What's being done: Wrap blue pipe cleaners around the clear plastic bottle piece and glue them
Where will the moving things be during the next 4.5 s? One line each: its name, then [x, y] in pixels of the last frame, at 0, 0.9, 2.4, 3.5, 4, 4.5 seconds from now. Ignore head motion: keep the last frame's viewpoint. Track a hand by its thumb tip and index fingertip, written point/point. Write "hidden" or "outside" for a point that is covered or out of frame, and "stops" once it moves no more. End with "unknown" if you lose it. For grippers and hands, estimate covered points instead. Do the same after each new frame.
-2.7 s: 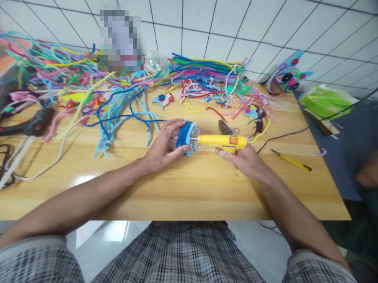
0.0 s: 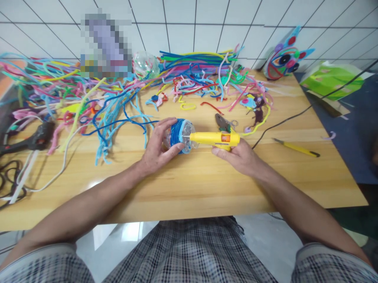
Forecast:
yellow hot glue gun: [220, 140] [220, 138] [309, 112] [301, 113] stops
short red pipe cleaner: [211, 106] [211, 106] [211, 106] [211, 106] [215, 109] [195, 160]
right hand: [209, 150]/[209, 148] [209, 148]/[210, 148] [300, 116]/[309, 111] [230, 120]/[230, 123] [236, 116]/[237, 115] [197, 144]/[197, 145]

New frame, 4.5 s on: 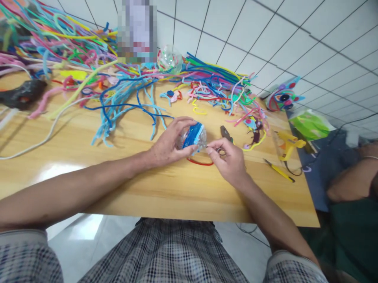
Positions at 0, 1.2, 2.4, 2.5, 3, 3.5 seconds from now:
right hand: [206, 149]/[205, 149] [203, 149]/[205, 153] [198, 163]/[200, 164] [202, 161]/[204, 165] [240, 106]/[241, 102] [195, 157]/[202, 134]

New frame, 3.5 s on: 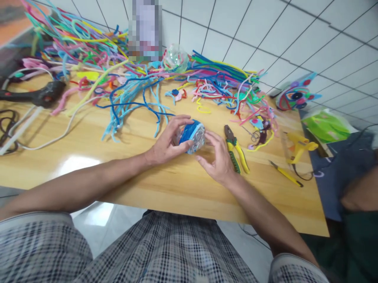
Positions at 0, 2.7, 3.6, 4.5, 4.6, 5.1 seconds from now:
left hand: [192, 144]/[193, 123] [195, 151]/[198, 126] [194, 151]/[196, 127] [192, 130]/[193, 123] [191, 127]/[193, 125] [190, 121]/[197, 129]
right hand: [197, 155]/[203, 132] [263, 193]/[254, 160] [192, 155]/[203, 128] [190, 156]/[198, 120] [193, 156]/[199, 120] [200, 155]/[199, 122]

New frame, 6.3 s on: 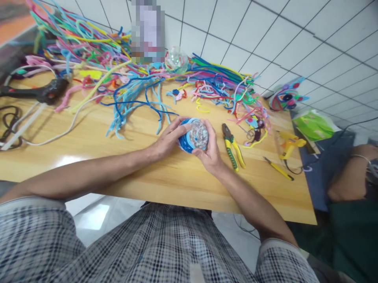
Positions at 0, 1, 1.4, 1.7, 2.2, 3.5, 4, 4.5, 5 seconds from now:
clear plastic bottle piece wrapped in blue pipe cleaners: [193, 135] [194, 137] [194, 136] [195, 138] [195, 140] [195, 146] [193, 145] stops
left hand: [191, 126]/[192, 122] [190, 121]/[191, 123] [189, 124]/[190, 121] [192, 129]/[192, 124] [192, 133]/[192, 126] [192, 141]/[195, 129] [189, 139]/[194, 133] [186, 135]/[188, 130] [187, 134]/[188, 130]
right hand: [193, 154]/[204, 120] [198, 157]/[212, 118] [194, 157]/[207, 119] [191, 152]/[202, 121] [190, 155]/[202, 124] [187, 158]/[195, 132] [182, 157]/[196, 125] [189, 160]/[193, 128] [190, 158]/[193, 132]

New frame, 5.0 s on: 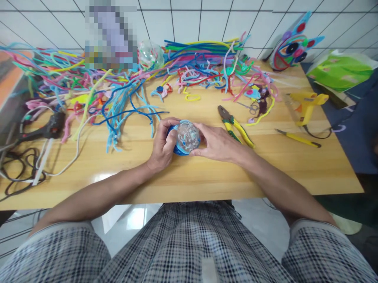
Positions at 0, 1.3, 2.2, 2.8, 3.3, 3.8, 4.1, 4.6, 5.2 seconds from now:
left hand: [174, 130]/[178, 125] [181, 141]/[183, 130] [185, 146]/[186, 132] [184, 143]/[187, 127] [184, 140]/[187, 126] [187, 140]/[190, 125] [185, 129]/[190, 122] [176, 114]/[183, 120] [176, 123]/[187, 125]
right hand: [190, 152]/[187, 125] [180, 152]/[194, 137] [183, 156]/[187, 126] [186, 154]/[188, 128] [189, 153]/[190, 133] [178, 155]/[191, 153] [195, 138]/[200, 119] [178, 140]/[175, 113] [186, 132]/[184, 105]

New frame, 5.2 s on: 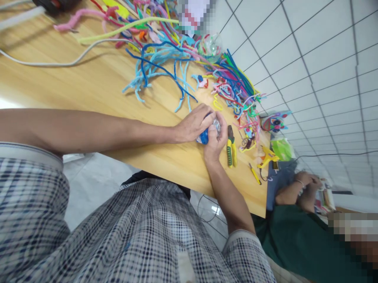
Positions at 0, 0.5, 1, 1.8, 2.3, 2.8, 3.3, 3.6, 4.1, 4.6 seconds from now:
clear plastic bottle piece wrapped in blue pipe cleaners: [209, 130] [209, 131] [208, 132] [209, 135] [210, 137] [210, 140] [211, 142] [211, 140] [211, 140] [210, 136]
left hand: [216, 117]/[213, 123] [217, 117]/[212, 122] [217, 118]/[213, 122] [215, 123]/[213, 126] [217, 127]/[214, 129] [217, 136]/[218, 132] [216, 139]/[221, 133] [216, 145]/[222, 132] [215, 139]/[222, 132] [213, 139]/[220, 125]
right hand: [208, 128]/[220, 108] [216, 128]/[219, 112] [211, 146]/[219, 124] [205, 143]/[218, 129] [204, 140]/[216, 129] [200, 148]/[221, 129] [200, 151]/[216, 131] [202, 149]/[216, 130] [199, 149]/[215, 132] [199, 146]/[215, 130]

